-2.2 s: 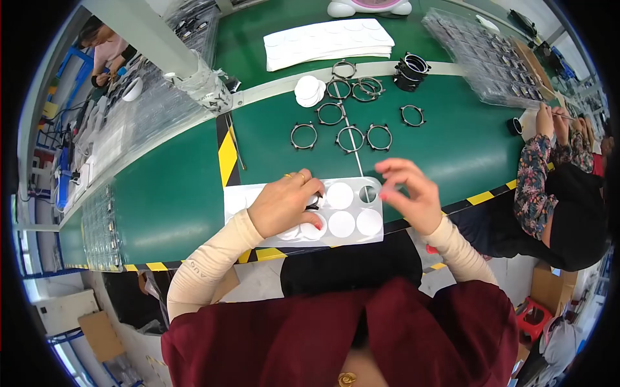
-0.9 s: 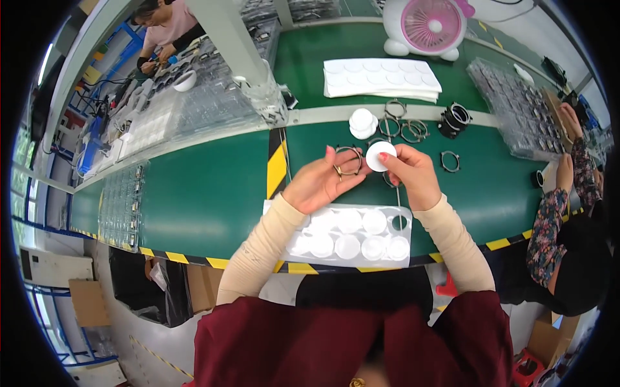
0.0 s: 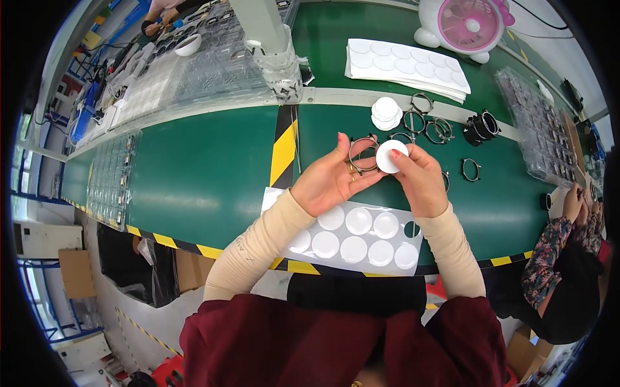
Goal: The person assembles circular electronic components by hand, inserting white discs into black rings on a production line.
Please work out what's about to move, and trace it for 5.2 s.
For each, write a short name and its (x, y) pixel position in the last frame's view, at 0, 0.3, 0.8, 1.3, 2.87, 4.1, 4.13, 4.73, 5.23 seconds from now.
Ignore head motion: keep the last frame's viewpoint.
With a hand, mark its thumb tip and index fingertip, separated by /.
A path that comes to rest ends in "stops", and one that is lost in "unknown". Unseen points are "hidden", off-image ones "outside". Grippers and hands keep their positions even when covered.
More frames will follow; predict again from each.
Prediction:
black ring: (364, 154) (372, 165) (373, 165) (374, 165) (369, 161) (341, 133) (342, 134) (495, 114) (491, 120)
white disc: (392, 157) (378, 168) (375, 167) (375, 167) (368, 162) (378, 108) stops
left hand: (342, 130)/(376, 144) (355, 143)/(381, 152) unknown
right hand: (397, 152)/(389, 152) (381, 165)/(386, 154) (376, 164)/(387, 150) (375, 166)/(385, 154) (372, 170)/(369, 151) (380, 108)/(382, 90) (381, 108)/(382, 87) (482, 115)/(498, 106) (440, 199)/(442, 190)

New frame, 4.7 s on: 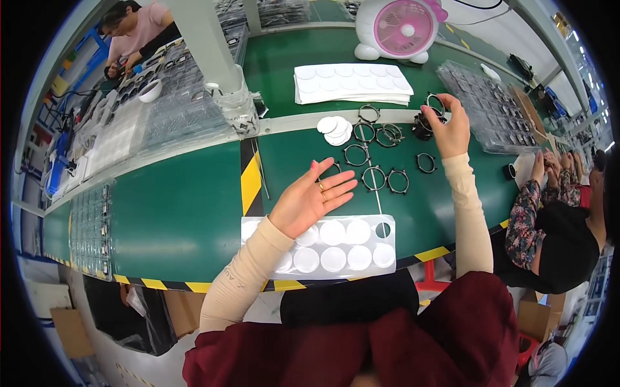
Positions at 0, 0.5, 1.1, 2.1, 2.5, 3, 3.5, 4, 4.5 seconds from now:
backing sheet of white discs: (319, 246) (321, 244) (289, 234) (330, 239) (325, 252) stops
black ring: (329, 174) (329, 174) (329, 174) (329, 174) (329, 174) (303, 199) (335, 167) (332, 173) (331, 172)
white disc: hidden hidden (359, 253) (413, 224) (364, 168) (346, 151) (360, 149) (334, 170) (334, 171)
left hand: (313, 162)/(336, 161) (328, 238)/(327, 206) (252, 233)/(240, 212) (352, 245)/(345, 222) (313, 175)/(315, 170) (297, 186)/(305, 176) (316, 154)/(339, 159) (316, 153)/(333, 163) (315, 153)/(331, 162)
right hand: (425, 110)/(438, 98) (400, 194)/(399, 185) (369, 255)/(369, 205) (409, 232)/(406, 224) (365, 169)/(358, 165) (349, 147)/(341, 147) (364, 146)/(353, 146) (336, 169)/(341, 156) (337, 170)/(344, 157)

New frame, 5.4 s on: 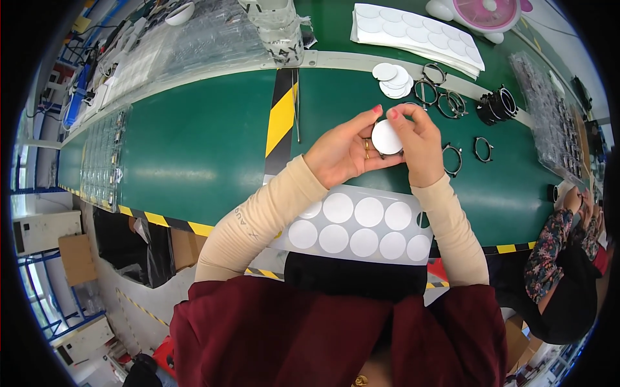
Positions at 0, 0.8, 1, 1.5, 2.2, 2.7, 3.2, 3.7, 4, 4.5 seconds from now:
backing sheet of white discs: (351, 224) (351, 224) (351, 224) (351, 224) (351, 224) (365, 223) (383, 218) stops
black ring: (387, 138) (386, 132) (383, 125) (355, 102) (516, 98) (510, 100) stops
black ring: (482, 149) (482, 149) (482, 149) (482, 149) (482, 149) (482, 149) (482, 149) (451, 143) (427, 139) (377, 134)
white disc: (387, 136) (384, 132) (382, 125) (405, 58) (385, 72) stops
white disc: (398, 216) (398, 216) (398, 216) (398, 216) (398, 216) (398, 216) (439, 217) (511, 236) (495, 214) (413, 90)
left hand: (373, 105)/(394, 120) (372, 103)/(389, 117) (366, 96)/(382, 108) (335, 93)/(344, 104) (372, 108)/(396, 124) (383, 227)/(385, 206) (399, 223)/(394, 203) (487, 154)/(492, 151) (468, 135)/(466, 133) (366, 120)/(389, 126)
right hand: (386, 122)/(389, 115) (375, 142)/(374, 117) (387, 136)/(387, 105) (414, 65)/(417, 60) (497, 98)/(518, 79) (423, 219)/(434, 184) (429, 230)/(423, 195) (487, 230)/(493, 224) (476, 214)/(484, 201) (414, 94)/(412, 90)

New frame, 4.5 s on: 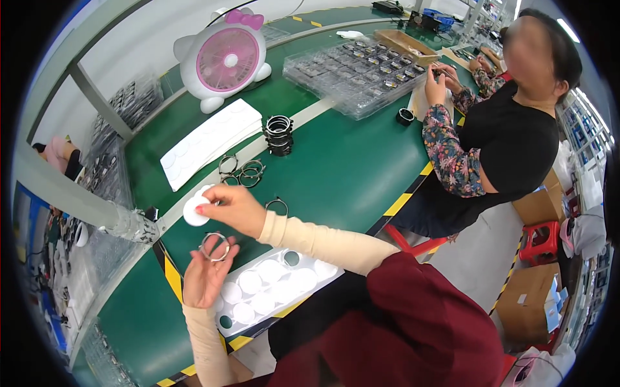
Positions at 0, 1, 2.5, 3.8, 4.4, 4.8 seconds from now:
black ring: (215, 247) (221, 250) (223, 249) (207, 246) (223, 220) (282, 121)
white disc: (198, 211) (219, 245) (228, 248) (197, 188) (201, 198) (201, 198)
left hand: (196, 249)/(216, 236) (198, 243)/(213, 237) (200, 245)/(216, 239) (194, 246)/(200, 254) (207, 244)/(226, 237) (209, 246)/(226, 238)
right hand: (202, 211)/(203, 207) (218, 245)/(215, 224) (217, 258)/(213, 246) (203, 190)/(205, 185) (236, 220)/(218, 197) (281, 129)/(276, 99)

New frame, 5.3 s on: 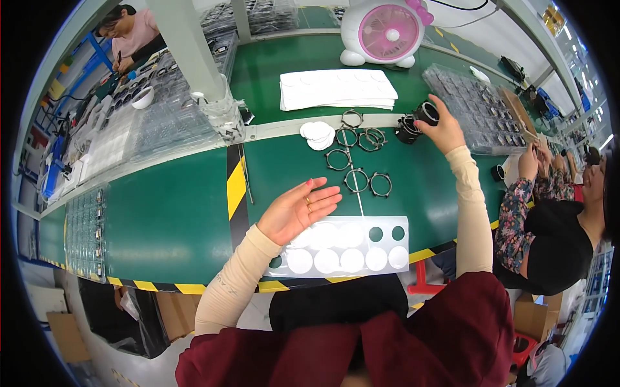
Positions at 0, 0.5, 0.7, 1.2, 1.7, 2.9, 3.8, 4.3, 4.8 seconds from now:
backing sheet of white discs: (339, 248) (339, 248) (340, 245) (345, 249) (349, 230) stops
black ring: (430, 110) (439, 140) stops
black ring: (381, 184) (381, 184) (381, 184) (381, 184) (386, 185) (319, 180) (321, 182) (319, 182) (316, 175)
white disc: (351, 235) (351, 235) (351, 235) (354, 232) (381, 250) (318, 180) (320, 183) (318, 182) (314, 160)
stack of black rings: (427, 114) (436, 143) stops
left hand: (310, 181)/(327, 181) (324, 208)/(329, 209) (342, 251)/(333, 233) (336, 241)/(338, 230) (386, 177)/(390, 173) (298, 161)/(318, 169) (298, 162)/(315, 169) (298, 161)/(318, 168) (293, 160)/(311, 165)
right hand: (418, 124)/(431, 96) (424, 157)/(442, 130) (376, 236)/(375, 201) (370, 252)/(358, 241) (375, 259)/(371, 251) (316, 180)/(322, 163) (313, 176)/(319, 166) (309, 185)/(306, 175) (321, 176)/(317, 153)

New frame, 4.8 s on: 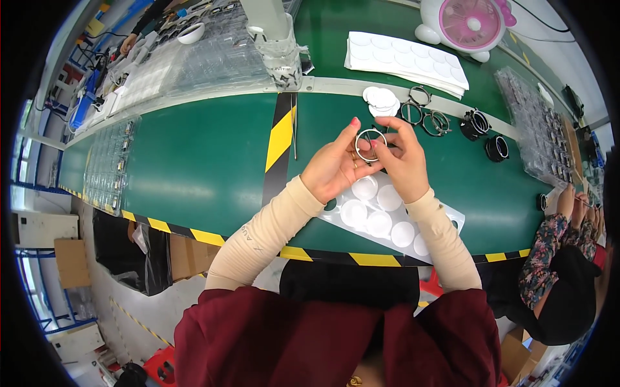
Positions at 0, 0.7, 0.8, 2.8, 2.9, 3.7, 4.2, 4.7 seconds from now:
backing sheet of white discs: (391, 213) (391, 213) (391, 213) (411, 231) (411, 231) (413, 207) stops
black ring: (370, 145) (354, 125) (355, 124) (477, 179) stops
black ring: (411, 163) (411, 163) (411, 163) (411, 163) (411, 163) (393, 146) (373, 140) (377, 137)
white disc: (372, 128) (372, 98) (374, 98) (380, 96) stops
white disc: (389, 197) (389, 197) (389, 197) (417, 218) (418, 222) (429, 184) (406, 116) (408, 135)
left hand: (351, 123)/(368, 133) (335, 118)/(345, 125) (335, 119)/(346, 125) (389, 222)/(383, 207) (390, 222)/(383, 207) (392, 135)/(394, 133) (371, 139)/(384, 134) (354, 116)/(393, 130)
right hand: (377, 147)/(378, 122) (380, 97)/(381, 97) (381, 102)/(380, 100) (410, 233)/(398, 202) (413, 233)/(402, 208) (427, 191)/(422, 176) (416, 121)/(407, 115) (414, 134)/(401, 130)

